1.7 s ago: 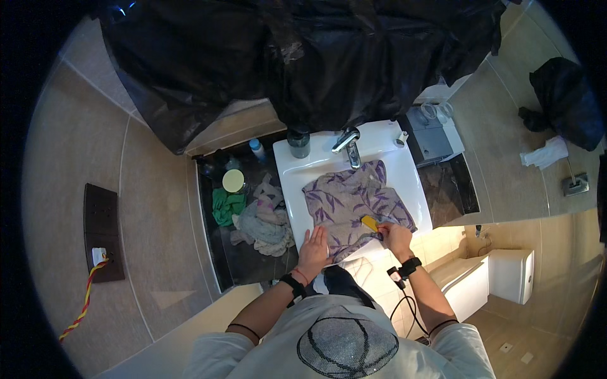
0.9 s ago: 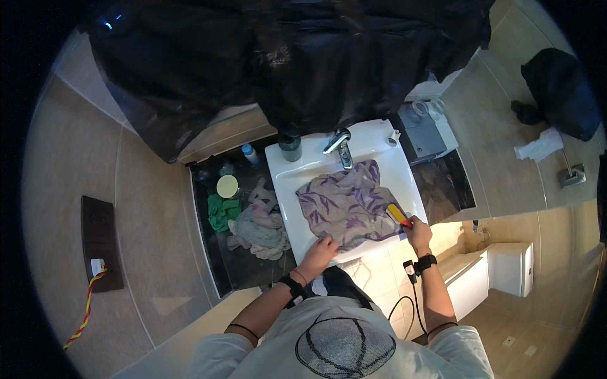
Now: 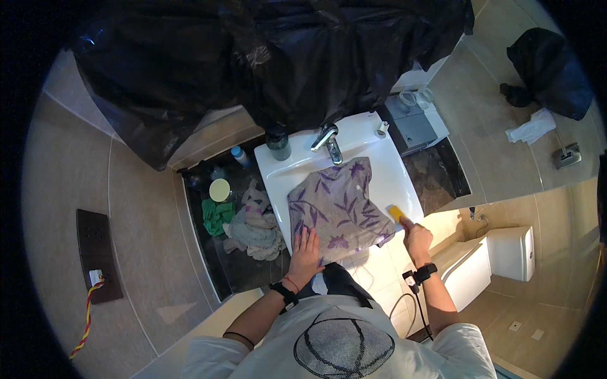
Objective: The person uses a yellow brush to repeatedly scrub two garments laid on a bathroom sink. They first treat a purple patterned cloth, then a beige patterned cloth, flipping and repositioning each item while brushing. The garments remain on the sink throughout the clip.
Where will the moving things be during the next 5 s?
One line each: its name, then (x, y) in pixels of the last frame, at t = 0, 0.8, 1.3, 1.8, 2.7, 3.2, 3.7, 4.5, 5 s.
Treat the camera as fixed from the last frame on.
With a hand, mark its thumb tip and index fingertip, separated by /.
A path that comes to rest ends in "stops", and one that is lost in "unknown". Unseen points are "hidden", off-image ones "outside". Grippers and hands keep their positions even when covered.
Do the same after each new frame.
purple and beige leaf-patterned garment: (338, 210) (339, 211) (336, 212) (335, 213) (337, 211) (337, 210) (335, 212) (347, 211) (357, 174)
yellow scrub brush with red handle: (398, 216) (361, 233) (356, 229) (345, 231) (317, 246) (330, 231) (366, 216) (405, 170) (439, 135)
left hand: (322, 268)/(317, 236) (326, 263)/(306, 230) (318, 264)/(305, 232) (312, 264)/(301, 232) unknown
right hand: (404, 225)/(404, 222) (371, 241)/(371, 237) (365, 234)/(364, 230) (352, 237)/(351, 233) (332, 246)/(332, 242) (339, 237)/(338, 232) (374, 220)/(375, 218) (401, 188)/(405, 190) (430, 150)/(431, 149)

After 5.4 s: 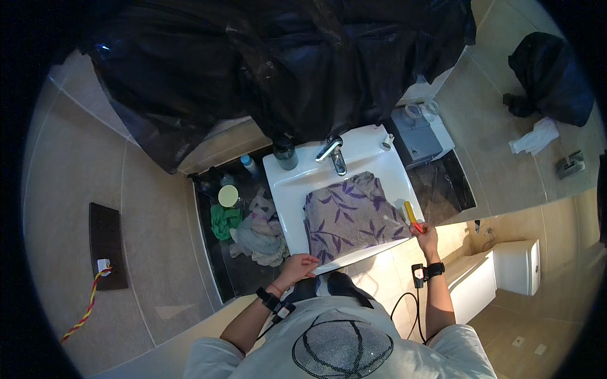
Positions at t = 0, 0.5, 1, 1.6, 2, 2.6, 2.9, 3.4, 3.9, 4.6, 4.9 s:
yellow scrub brush with red handle: (411, 215) (405, 220) (392, 231) (332, 257) (326, 255) (353, 228) (354, 230) (359, 223) (403, 213) (395, 219) (392, 205)
left hand: (317, 264)/(319, 261) (309, 268)/(307, 258) (322, 269)/(329, 261) (319, 271)/(320, 262) (318, 270)/(320, 264) (320, 264)/(319, 261) (321, 264)/(318, 263) (321, 276)/(318, 276) (325, 239)/(318, 243) (335, 267)/(330, 259) (312, 246)/(304, 242)
right hand: (411, 228)/(415, 229) (405, 232)/(411, 230) (402, 240)/(400, 239) (345, 262)/(342, 259) (340, 261)/(336, 257) (361, 234)/(361, 231) (363, 234)/(363, 231) (366, 231)/(366, 228) (403, 225)/(414, 223) (397, 229)/(409, 231) (391, 219)/(402, 220)

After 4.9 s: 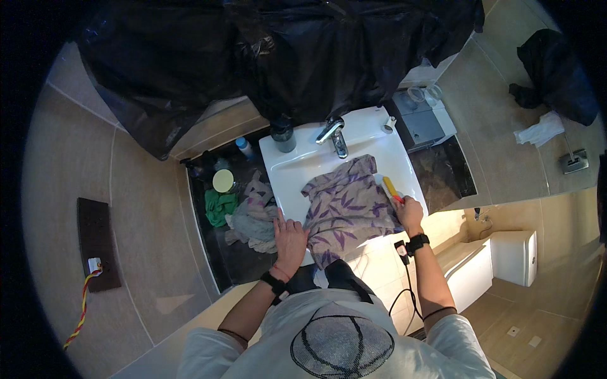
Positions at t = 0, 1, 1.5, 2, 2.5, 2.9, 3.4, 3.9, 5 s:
purple and beige leaf-patterned garment: (348, 207) (347, 187) (349, 212) (342, 214) (343, 210) (342, 210) (344, 210) stops
yellow scrub brush with red handle: (392, 189) (427, 162) (407, 211) (384, 205) (367, 214) (393, 209) (365, 221) (324, 246) (337, 221)
left hand: (310, 232)/(301, 229) (292, 210)/(286, 202) (316, 267)/(312, 264) (305, 210)/(301, 212) (327, 257)/(330, 245) (314, 264)/(321, 257) (314, 264)/(322, 257) (315, 263)/(318, 257) (319, 260)/(313, 260)
right hand: (391, 203)/(402, 204) (423, 179)/(425, 179) (409, 226)/(417, 224) (386, 215)/(391, 219) (371, 224)/(373, 215) (401, 216)/(400, 212) (376, 231)/(372, 226) (338, 250)/(334, 246) (348, 227)/(346, 222)

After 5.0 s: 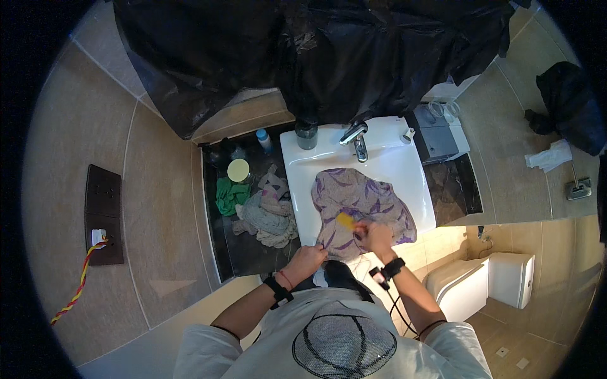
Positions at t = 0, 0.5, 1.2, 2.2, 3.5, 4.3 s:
purple and beige leaf-patterned garment: (358, 208) (358, 210) (360, 212) (359, 211) (365, 220) (359, 220)
yellow scrub brush with red handle: (348, 223) (352, 240) (373, 229) (359, 245) (433, 175) (399, 169)
left hand: (326, 259)/(321, 258) (326, 258)/(321, 256) (328, 258)/(323, 256) (326, 258)/(322, 257) (322, 202)/(314, 206) (312, 218)/(312, 221)
right hand: (359, 230)/(357, 225) (363, 245)/(361, 241) (383, 237)/(382, 233) (372, 251)/(369, 247) (430, 190)/(429, 191) (402, 184)/(405, 185)

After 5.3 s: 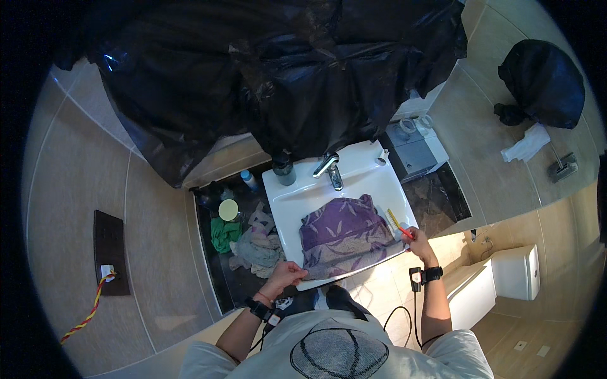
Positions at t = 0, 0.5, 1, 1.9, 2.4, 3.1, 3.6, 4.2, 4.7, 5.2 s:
purple and beige leaf-patterned garment: (347, 239) (345, 194) (350, 234) (349, 231) (348, 231) stops
yellow scrub brush with red handle: (396, 222) (426, 160) (404, 230) (352, 253) (327, 265) (325, 255) (354, 239) (360, 245) (342, 249) (377, 236)
left hand: (307, 269)/(302, 272) (286, 205)/(282, 208) (312, 279)/(309, 282) (319, 283)/(325, 277) (314, 285)/(318, 280) (316, 281)/(316, 280) (328, 265)/(330, 249) (329, 281)/(322, 253) (334, 284)/(337, 261) (333, 284)/(335, 261)
right hand: (401, 237)/(402, 236) (423, 179)/(422, 176) (410, 245)/(411, 243) (367, 264)/(362, 261) (345, 272)/(340, 270) (335, 261)/(334, 259) (362, 247)/(362, 243) (367, 256)/(368, 253) (358, 257)/(356, 252) (385, 244)/(385, 242)

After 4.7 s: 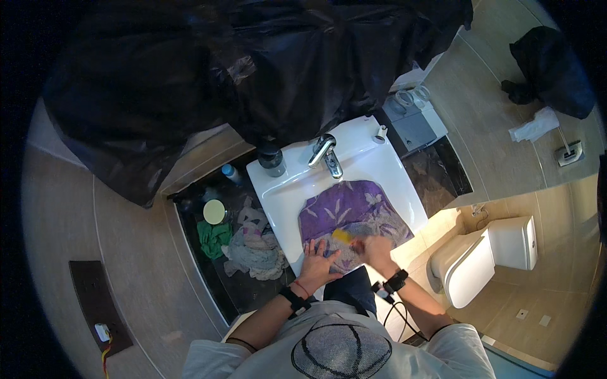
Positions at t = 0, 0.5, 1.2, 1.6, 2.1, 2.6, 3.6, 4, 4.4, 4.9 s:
purple and beige leaf-patterned garment: (351, 220) (347, 222) (346, 226) (355, 226) (352, 214) (352, 219) (355, 219) (350, 219) (358, 219) (411, 199)
yellow scrub brush with red handle: (344, 238) (380, 219) (380, 198) (402, 175) (404, 209) (371, 242) (363, 237) (388, 220) (365, 218) (441, 167)
left hand: (341, 276)/(340, 251) (340, 276)/(339, 252) (325, 248)/(322, 235) (309, 222)/(304, 219) (318, 264)/(323, 261) (319, 276)/(323, 271) (322, 275)/(327, 271) (321, 267)/(325, 257) (334, 232)/(329, 216) (334, 230)/(333, 220)
right hand: (363, 245)/(359, 239) (389, 227)/(389, 225) (388, 207)/(394, 198) (402, 194)/(405, 191) (412, 227)/(414, 223) (381, 253)/(381, 250) (374, 247)/(375, 246) (395, 228)/(399, 223) (365, 241)/(373, 223) (434, 193)/(435, 184)

